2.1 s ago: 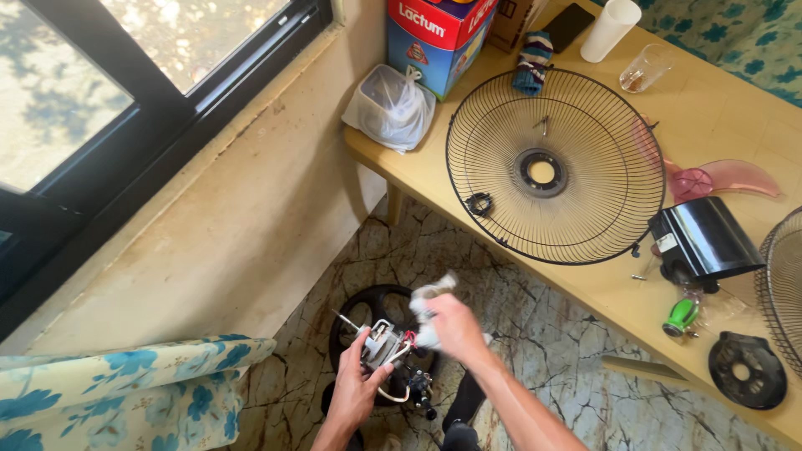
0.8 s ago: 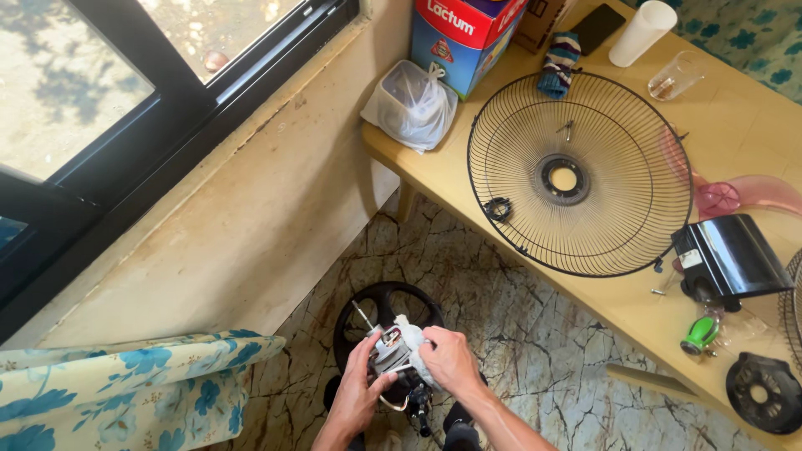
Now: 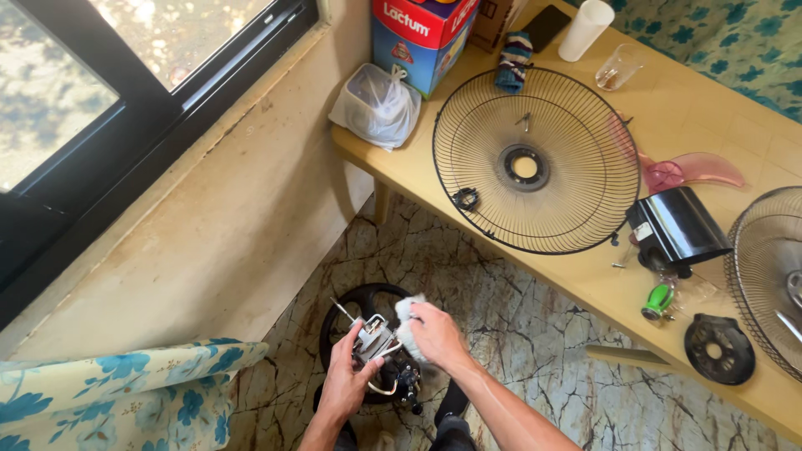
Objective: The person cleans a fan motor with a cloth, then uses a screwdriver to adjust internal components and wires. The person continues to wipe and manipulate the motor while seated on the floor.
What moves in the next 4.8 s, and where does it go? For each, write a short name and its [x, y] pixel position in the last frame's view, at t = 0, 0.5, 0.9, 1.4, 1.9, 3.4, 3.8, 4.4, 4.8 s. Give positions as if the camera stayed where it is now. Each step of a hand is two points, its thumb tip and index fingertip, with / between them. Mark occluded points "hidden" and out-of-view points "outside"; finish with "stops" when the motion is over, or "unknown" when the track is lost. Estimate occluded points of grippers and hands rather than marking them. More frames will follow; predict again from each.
fan motor on stand: [377, 343] [377, 342] [373, 350] [369, 361] [370, 368] [369, 344] stops
dirty white cloth: [410, 326] [417, 339] [417, 376] [412, 384] [405, 407] [388, 419] [389, 418] [391, 412] [396, 426]
left hand: [378, 361]/[358, 323] [379, 355]/[362, 321] [366, 346]/[358, 314] [362, 355]/[355, 328] [357, 389]/[350, 356] [368, 405]/[359, 393] stops
right hand: [413, 321]/[406, 312] [420, 340]/[416, 323] [417, 351]/[407, 340] [419, 356]/[419, 354] [404, 395]/[397, 382] [386, 420]/[385, 410] [390, 416]/[390, 403] [387, 410]/[389, 393] [397, 402]/[395, 395]

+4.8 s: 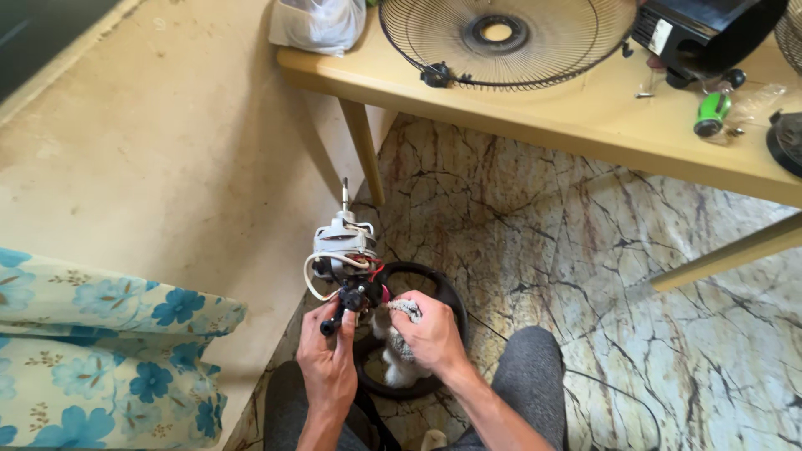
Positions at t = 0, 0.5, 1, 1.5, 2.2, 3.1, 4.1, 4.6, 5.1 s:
fan motor on stand: [345, 251] [340, 248] [346, 253] [345, 249] [343, 248] [350, 244] [357, 241] [363, 237] [364, 235]
dirty white cloth: [399, 345] [386, 352] [397, 358] [401, 329] [404, 375] [405, 355] [374, 349] [369, 335] [373, 332]
left hand: [348, 313]/[340, 300] [349, 316]/[339, 300] [364, 317]/[349, 303] [363, 317]/[347, 301] [367, 323]/[347, 299] [387, 351]/[386, 352] [350, 311]/[348, 297] [348, 289]/[344, 278] [353, 288]/[348, 271]
right hand: [392, 311]/[390, 308] [388, 315]/[390, 304] [392, 330]/[391, 317] [388, 321]/[388, 307] [390, 316]/[391, 315] [410, 334]/[418, 310] [417, 274]/[415, 260] [431, 267]/[428, 253] [438, 266]/[431, 245]

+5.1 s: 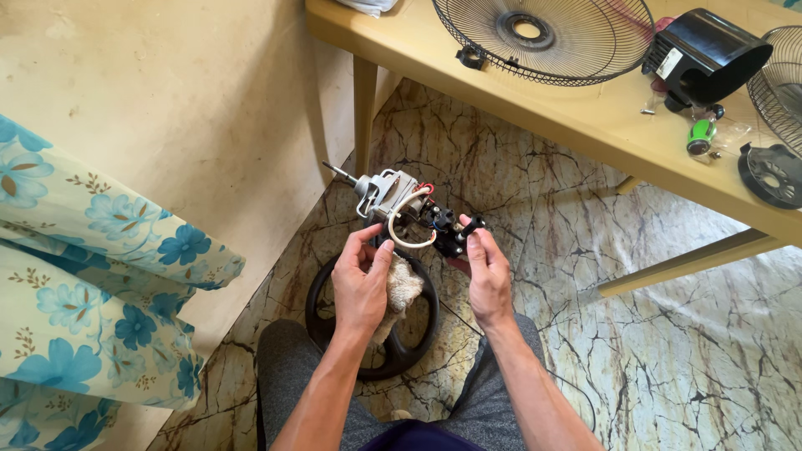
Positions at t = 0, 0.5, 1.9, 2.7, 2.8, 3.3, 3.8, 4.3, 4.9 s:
dirty white cloth: [401, 289] [404, 295] [409, 311] [406, 297] [404, 294] [403, 292] [404, 295] [402, 295] [403, 305]
left hand: [390, 244]/[382, 228] [395, 247]/[390, 226] [400, 263]/[380, 240] [400, 253]/[387, 230] [399, 252]/[385, 229] [399, 249]/[385, 228] [399, 253]/[386, 229] [399, 252]/[383, 229] [398, 262]/[380, 231]
right hand: [474, 234]/[462, 218] [473, 232]/[468, 220] [476, 226]/[476, 214] [465, 222]/[467, 201] [467, 219]/[469, 200] [467, 216]/[464, 196] [467, 223]/[464, 204] [468, 223]/[465, 204] [465, 233]/[463, 215]

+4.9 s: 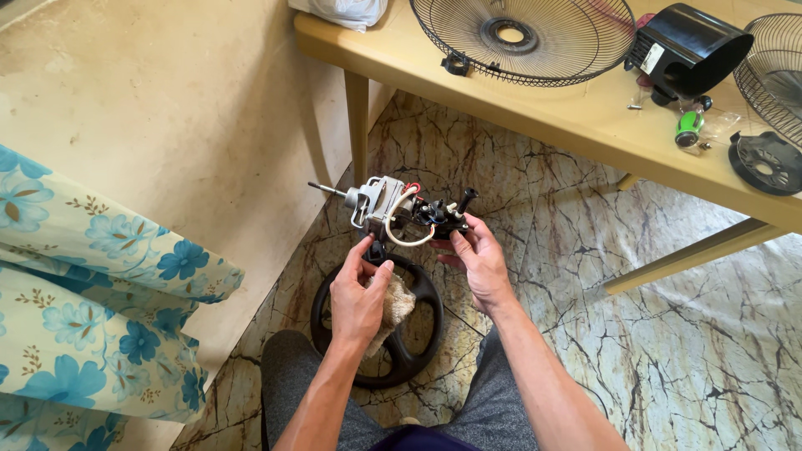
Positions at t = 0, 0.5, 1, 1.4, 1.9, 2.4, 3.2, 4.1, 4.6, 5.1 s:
dirty white cloth: [396, 306] [396, 305] [409, 314] [418, 320] [397, 316] [382, 307] [399, 314] [406, 312] [407, 317] [410, 319]
left hand: [389, 264]/[370, 235] [390, 265]/[371, 236] [408, 275]/[380, 234] [416, 278]/[383, 233] [394, 274]/[374, 238] [381, 268]/[365, 236] [399, 273]/[378, 236] [407, 273]/[383, 233] [407, 275]/[382, 233] [408, 280]/[381, 243]
right hand: [454, 232]/[452, 215] [451, 237]/[445, 221] [455, 228]/[452, 212] [456, 224]/[454, 208] [449, 242]/[448, 225] [434, 256]/[430, 240] [453, 233]/[449, 219] [457, 207]/[453, 197] [460, 211]/[455, 201] [459, 216]/[455, 204]

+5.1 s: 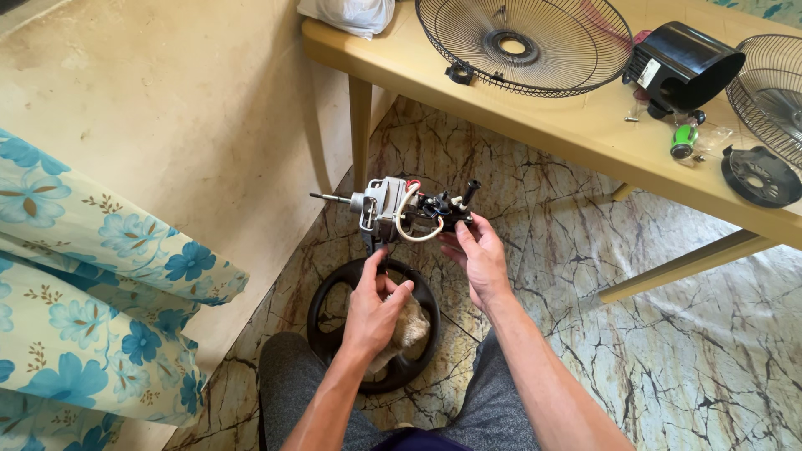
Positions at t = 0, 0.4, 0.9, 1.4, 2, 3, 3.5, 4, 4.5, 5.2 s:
fan motor on stand: [390, 207] [385, 207] [382, 211] [383, 213] [383, 213] [383, 213] [383, 212] [382, 210] [372, 203] [372, 203]
dirty white cloth: [410, 326] [433, 306] [427, 303] [420, 304] [422, 305] [423, 307] [425, 307] [419, 316] [433, 341] [523, 198]
left hand: [409, 287]/[383, 250] [415, 257]/[424, 242] [408, 255]/[419, 249] [402, 258]/[411, 256] [404, 261]/[415, 257] [407, 262]/[417, 253] [408, 265]/[418, 253] [407, 273]/[413, 262] [403, 295]/[396, 284] [526, 192]/[504, 176]
right hand: [460, 224]/[456, 213] [455, 236]/[449, 224] [445, 252]/[438, 239] [439, 253]/[433, 240] [441, 255]/[433, 244] [444, 252]/[444, 232] [447, 253]/[445, 237] [432, 283]/[435, 265] [436, 309]/[430, 303] [545, 173]/[532, 168]

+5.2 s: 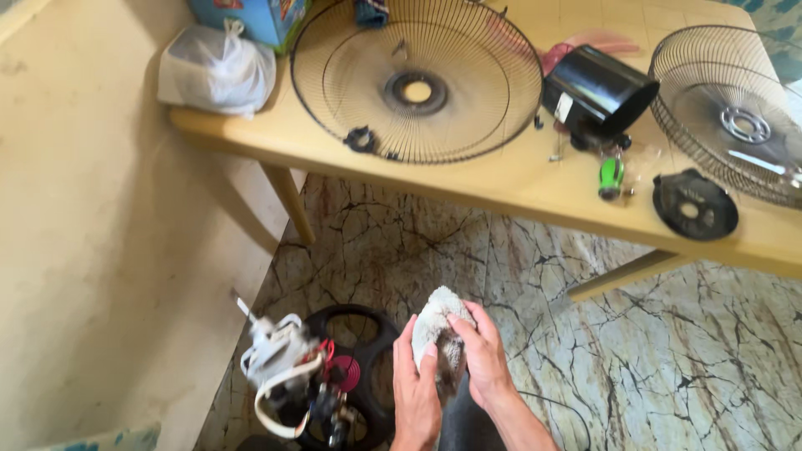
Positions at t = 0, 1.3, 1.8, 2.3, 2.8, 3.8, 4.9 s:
fan motor on stand: [283, 358] [283, 358] [283, 358] [283, 358] [283, 358] [315, 327] [312, 329]
dirty white cloth: [441, 328] [489, 235] [521, 231] stops
green-handled screwdriver: [612, 174] [612, 174] [589, 265] [599, 272] [553, 329] [417, 364] [373, 383]
left hand: [427, 346]/[417, 319] [524, 256]/[503, 232] [524, 243]/[506, 218] [456, 272]/[436, 252] [351, 313]/[284, 290] [341, 337]/[287, 318] [322, 342]/[309, 302]
right hand: [453, 315]/[448, 301] [537, 234]/[537, 231] [584, 249]/[614, 241] [610, 252]/[607, 255] [545, 313]/[555, 306] [396, 358]/[403, 362] [352, 368]/[351, 363]

